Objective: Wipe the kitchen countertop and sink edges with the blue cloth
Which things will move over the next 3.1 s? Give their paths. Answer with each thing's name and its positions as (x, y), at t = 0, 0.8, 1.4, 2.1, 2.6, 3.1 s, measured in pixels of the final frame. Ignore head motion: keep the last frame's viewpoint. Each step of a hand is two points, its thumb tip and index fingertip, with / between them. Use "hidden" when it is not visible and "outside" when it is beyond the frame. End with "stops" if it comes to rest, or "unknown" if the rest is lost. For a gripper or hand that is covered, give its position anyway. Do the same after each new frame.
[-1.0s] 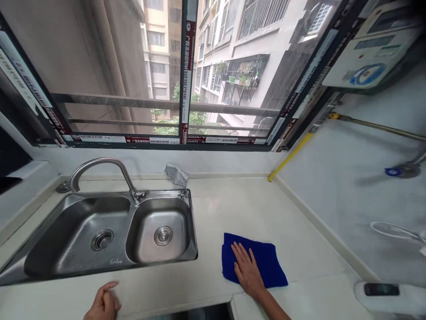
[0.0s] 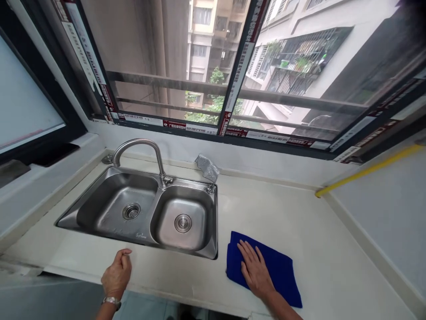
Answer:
blue cloth: (263, 268) (240, 201) (237, 190) (295, 315) outside outside
left hand: (123, 255)/(126, 254) (119, 260)/(122, 261) (117, 262)/(123, 262) unknown
right hand: (243, 262)/(238, 245) (227, 199)/(223, 189) (225, 188)/(223, 180) (273, 288)/(280, 272) outside outside

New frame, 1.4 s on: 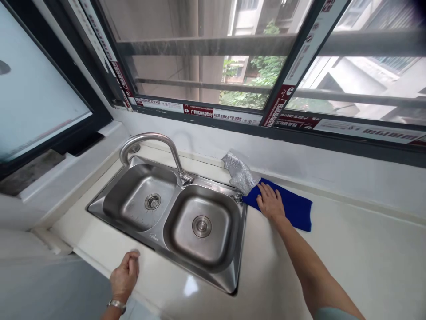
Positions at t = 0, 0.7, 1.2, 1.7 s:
blue cloth: (278, 204) outside outside outside
right hand: (260, 197)/(259, 185) outside outside unknown

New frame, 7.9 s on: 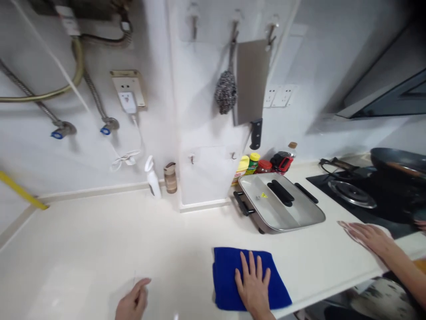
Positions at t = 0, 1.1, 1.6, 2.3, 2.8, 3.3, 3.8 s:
blue cloth: (249, 279) (205, 232) (213, 251) (268, 283) (233, 298) (195, 285) (179, 302)
right hand: (237, 269)/(241, 252) (196, 228)/(201, 214) (206, 248)/(209, 231) (262, 275)/(262, 258) (227, 291)/(232, 270) (191, 283)/(193, 261) (213, 290)/(203, 280)

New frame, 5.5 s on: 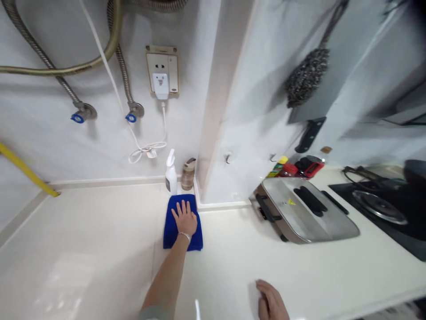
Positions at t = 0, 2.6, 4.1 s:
blue cloth: (182, 222) (155, 292) (236, 298)
left hand: (190, 214)/(187, 202) (166, 304)/(165, 278) (234, 313)/(244, 292)
right hand: (263, 297)/(257, 288) (286, 306)/(280, 288) (249, 296)/(241, 274)

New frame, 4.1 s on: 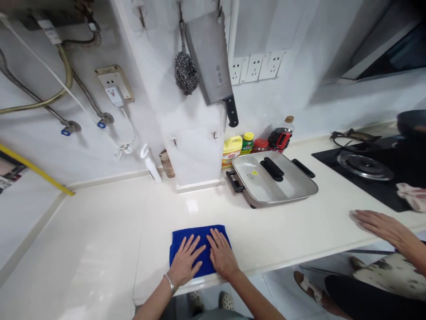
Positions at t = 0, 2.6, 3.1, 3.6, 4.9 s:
blue cloth: (200, 252) (142, 196) (141, 196) (138, 214) (137, 268)
left hand: (199, 262)/(206, 246) (149, 192)/(146, 185) (149, 192)/(148, 184) (146, 210)/(145, 201) (150, 269)/(146, 250)

